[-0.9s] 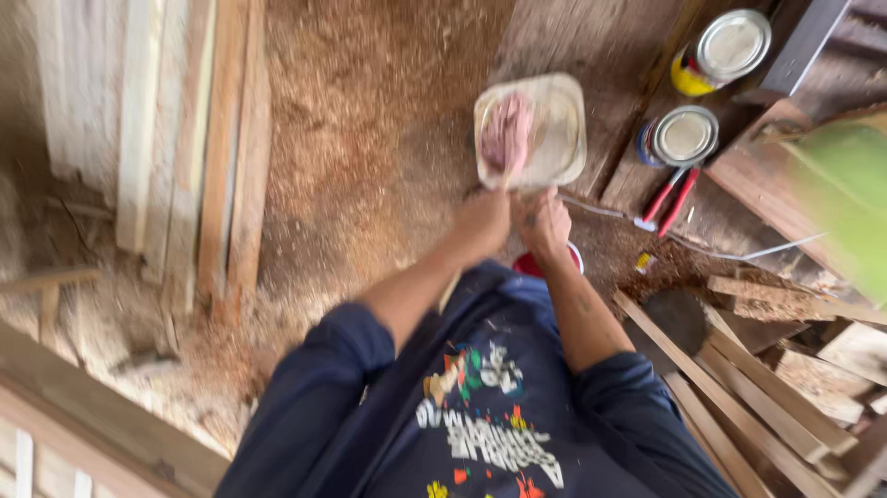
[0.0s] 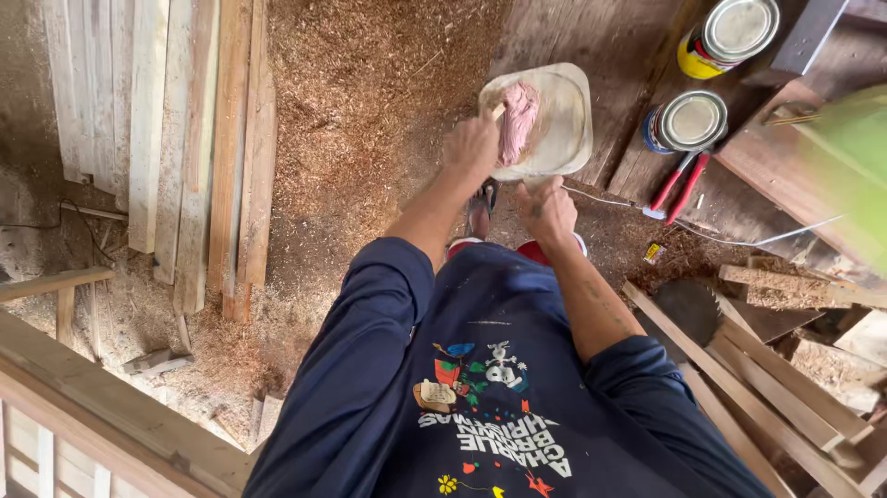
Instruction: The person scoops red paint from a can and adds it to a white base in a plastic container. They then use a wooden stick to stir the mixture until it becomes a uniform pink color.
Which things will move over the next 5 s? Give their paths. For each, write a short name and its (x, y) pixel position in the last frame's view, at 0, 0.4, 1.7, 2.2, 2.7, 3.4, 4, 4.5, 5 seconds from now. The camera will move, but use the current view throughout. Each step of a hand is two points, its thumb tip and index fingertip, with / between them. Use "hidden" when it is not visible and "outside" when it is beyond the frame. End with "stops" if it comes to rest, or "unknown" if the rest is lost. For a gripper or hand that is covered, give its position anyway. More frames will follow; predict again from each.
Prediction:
wooden stirring stick: (471, 144) (447, 204) (473, 140) (426, 155) (421, 205) (444, 194) (439, 152) (457, 141) (431, 181)
left hand: (478, 129)/(473, 113) (488, 175)/(481, 172) (488, 136)/(491, 128) (461, 141)/(465, 134) (465, 173)/(460, 172) (475, 157)/(469, 157) (473, 149)/(475, 144) (496, 129)/(492, 138) (492, 155)/(485, 161)

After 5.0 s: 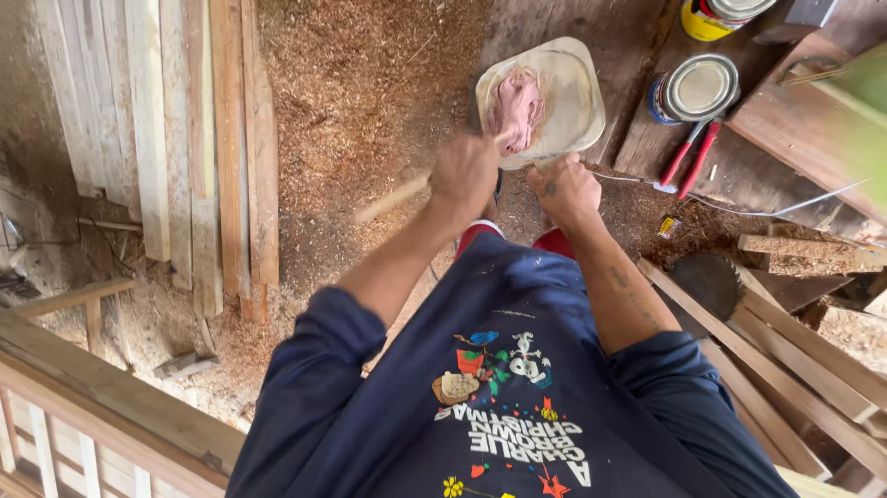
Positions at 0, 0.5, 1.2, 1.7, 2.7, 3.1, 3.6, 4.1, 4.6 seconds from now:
wooden stirring stick: (432, 177) (430, 173) (439, 180) (418, 135) (434, 197) (429, 146) (443, 196) (465, 193) (471, 179)
left hand: (493, 146)/(486, 152) (490, 152)/(473, 159) (491, 149)/(485, 147) (482, 126)/(475, 135) (481, 145)/(475, 146) (480, 128)/(477, 126) (478, 152)/(485, 146) (475, 186)/(482, 175) (483, 168)/(482, 158)

